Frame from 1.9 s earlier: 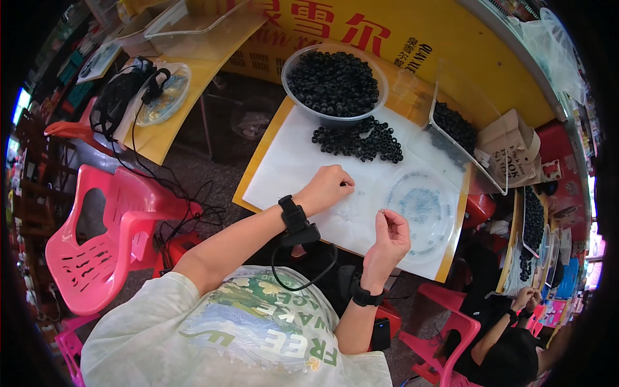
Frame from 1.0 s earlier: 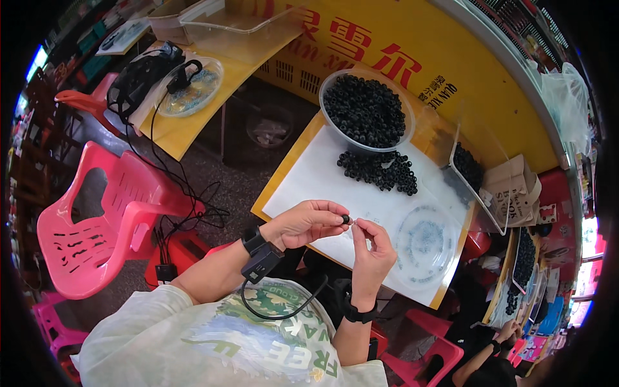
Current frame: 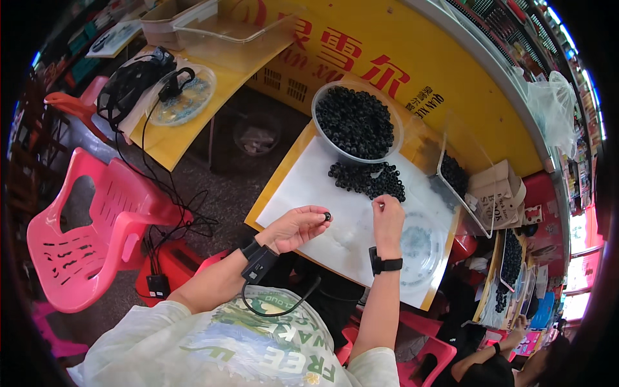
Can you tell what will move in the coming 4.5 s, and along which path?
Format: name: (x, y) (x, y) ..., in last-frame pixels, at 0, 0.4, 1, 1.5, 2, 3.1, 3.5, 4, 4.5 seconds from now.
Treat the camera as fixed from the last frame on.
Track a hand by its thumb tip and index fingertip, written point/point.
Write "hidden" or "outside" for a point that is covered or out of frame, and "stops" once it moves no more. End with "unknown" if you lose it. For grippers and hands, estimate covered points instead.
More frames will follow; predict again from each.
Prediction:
small black plastic cap: (327, 217) (322, 217) (344, 225) (345, 228) (344, 235) (331, 246) (326, 254) (330, 237) (333, 239)
tiny black ring insert: hidden (373, 197) (353, 231) hidden hidden hidden hidden hidden hidden
left hand: (321, 216)/(324, 211) (317, 218)/(321, 213) (338, 223)/(344, 217) (340, 225)/(346, 220) (339, 230)/(347, 226) (326, 240)/(334, 236) (322, 247)/(330, 246) (324, 232)/(329, 232) (327, 232)/(329, 234)
right hand: (377, 204)/(378, 202) (374, 203)/(375, 196) (356, 237)/(358, 229) (347, 238)/(351, 233) (341, 244)/(350, 235) (327, 252)/(331, 237) (322, 259)/(326, 243) (333, 245)/(338, 237) (337, 248)/(342, 242)

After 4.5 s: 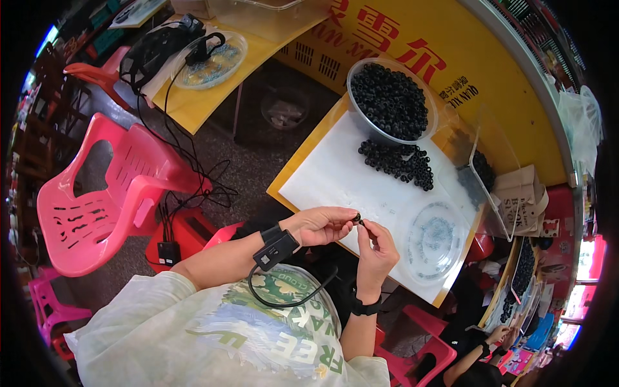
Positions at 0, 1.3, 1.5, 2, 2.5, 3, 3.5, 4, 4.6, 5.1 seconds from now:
small black plastic cap: hidden hidden hidden hidden (395, 187) (351, 204) (359, 211) (358, 218) (352, 210) (353, 209)
left hand: (352, 210)/(354, 213) (350, 223)/(357, 218) (351, 212)/(361, 216) (344, 202)/(356, 207) (352, 197)/(358, 197) (345, 206)/(351, 201) (352, 208)/(360, 203) (353, 215)/(360, 211) (346, 207)/(355, 206) (346, 205)/(353, 204)
right hand: (361, 228)/(366, 222) (349, 234)/(354, 219) (371, 225)/(375, 211) (419, 184)/(423, 176) (392, 193)/(398, 184) (396, 218)/(398, 210) (379, 217)/(382, 213) (358, 225)/(365, 219) (409, 190)/(411, 186) (408, 184)/(410, 179)

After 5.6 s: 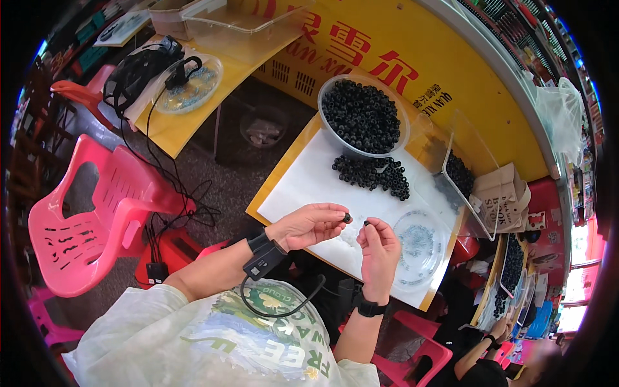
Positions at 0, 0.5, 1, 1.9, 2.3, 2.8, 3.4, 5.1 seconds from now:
small black plastic cap: (346, 218) (352, 222) (350, 221) (345, 230) (341, 242) hidden hidden hidden
small black plastic cap: hidden hidden hidden hidden hidden hidden (367, 196) (338, 225)
left hand: (339, 213)/(345, 211) (345, 218)/(351, 214) (344, 219)/(350, 214) (341, 226)/(348, 218) (338, 237)/(347, 228) (326, 219)/(337, 222) (324, 212)/(333, 211) (331, 224)/(337, 219)
right hand: (370, 227)/(369, 219) (356, 232)/(359, 225) (350, 232)/(355, 227) (343, 238)/(351, 226) (335, 246)/(340, 234) (455, 180)/(467, 173) (369, 204)/(369, 195) (345, 234)/(348, 229)

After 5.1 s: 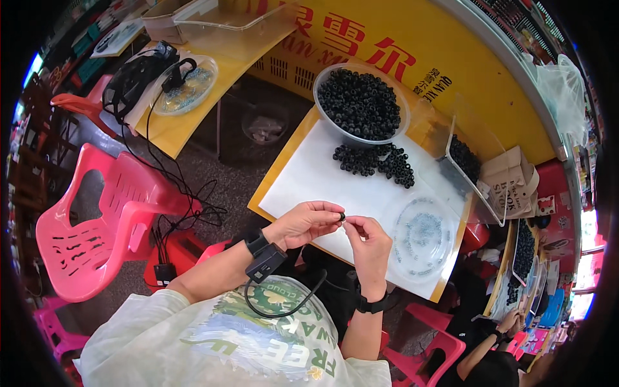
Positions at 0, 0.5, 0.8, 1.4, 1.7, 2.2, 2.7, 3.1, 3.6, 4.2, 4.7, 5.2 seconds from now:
small black plastic cap: (341, 217) (337, 231) (333, 217) (338, 221) (340, 221) (342, 220) (340, 220) (341, 220) (335, 237) (462, 177) hidden hidden
left hand: (335, 216)/(341, 210) (330, 227)/(340, 225) (324, 213)/(334, 214) (330, 217)/(338, 215) (331, 218)/(338, 216) (333, 217)/(339, 214) (334, 218)/(339, 213) (334, 218)/(340, 213) (332, 234)/(344, 219) (337, 206)/(341, 204) (349, 174)/(354, 172) (354, 172)/(356, 171)
right hand: (348, 225)/(352, 220) (341, 233)/(343, 224) (361, 226)/(362, 218) (361, 226)/(358, 218) (355, 230)/(354, 222) (354, 229)/(354, 221) (345, 229)/(348, 221) (343, 229)/(348, 223) (332, 246)/(335, 227) (457, 189)/(464, 177) (449, 248)/(452, 242) (432, 236)/(434, 233)

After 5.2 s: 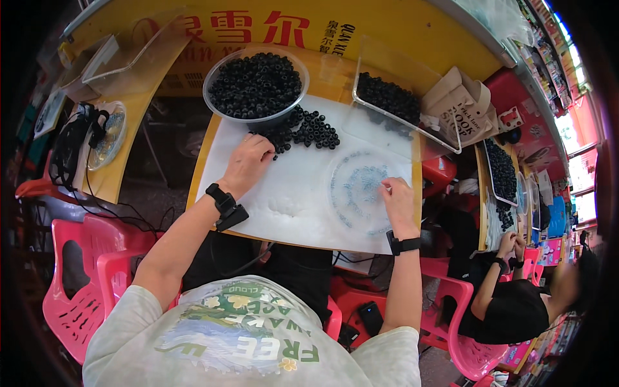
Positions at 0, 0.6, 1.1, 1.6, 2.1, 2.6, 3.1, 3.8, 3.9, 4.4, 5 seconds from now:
small black plastic cap: (275, 156) (292, 204) (286, 208) (285, 209) (275, 207) (257, 198) (260, 192) (275, 216) (280, 227) (296, 250) hidden
tiny black ring insert: hidden (273, 158) (273, 158) (273, 158) (273, 158) (272, 173) (271, 190) hidden hidden hidden hidden
left hand: (270, 154)/(271, 152) (285, 203)/(291, 197) (279, 208)/(287, 203) (280, 213)/(287, 202) (273, 210)/(278, 201) (249, 202)/(256, 193) (252, 195)/(258, 185) (267, 216)/(276, 207) (272, 227)/(282, 214) (286, 250)/(298, 232) (245, 193)/(253, 189)
right hand: (384, 188)/(385, 185) (383, 195)/(384, 192) (384, 203)/(385, 195) (299, 214)/(300, 208) (279, 215)/(280, 207) (283, 155)/(286, 156) (278, 191)/(278, 184) (278, 228)/(281, 221) (282, 237)/(285, 226) (291, 258)/(290, 243) (370, 119)/(374, 103)

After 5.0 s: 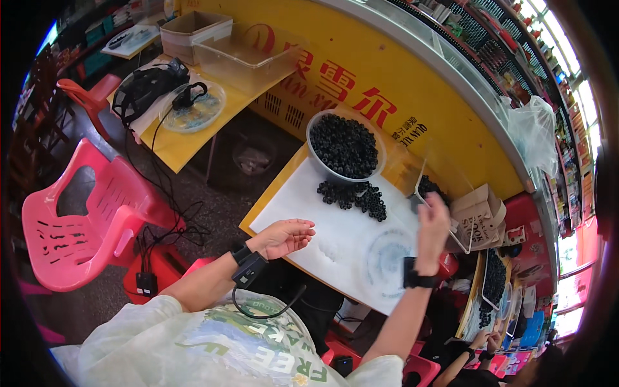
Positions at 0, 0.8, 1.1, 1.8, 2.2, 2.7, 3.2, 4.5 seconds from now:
small black plastic cap: hidden (352, 208) (339, 243) (328, 249) (327, 248) (330, 251) (339, 253) (324, 235)
left hand: (307, 226)/(313, 226) (321, 229)/(325, 228) (331, 239)/(333, 239) (324, 246)/(330, 244) (323, 245)/(328, 244) (326, 249)/(332, 247) (335, 250)/(341, 247) (318, 231)/(323, 229)
right hand: (421, 210)/(428, 200) (352, 213)/(355, 208) (339, 249)/(340, 239) (413, 276)/(413, 271) (414, 270)/(414, 268) (412, 270)/(413, 269) (344, 260)/(348, 257) (339, 238)/(340, 232)

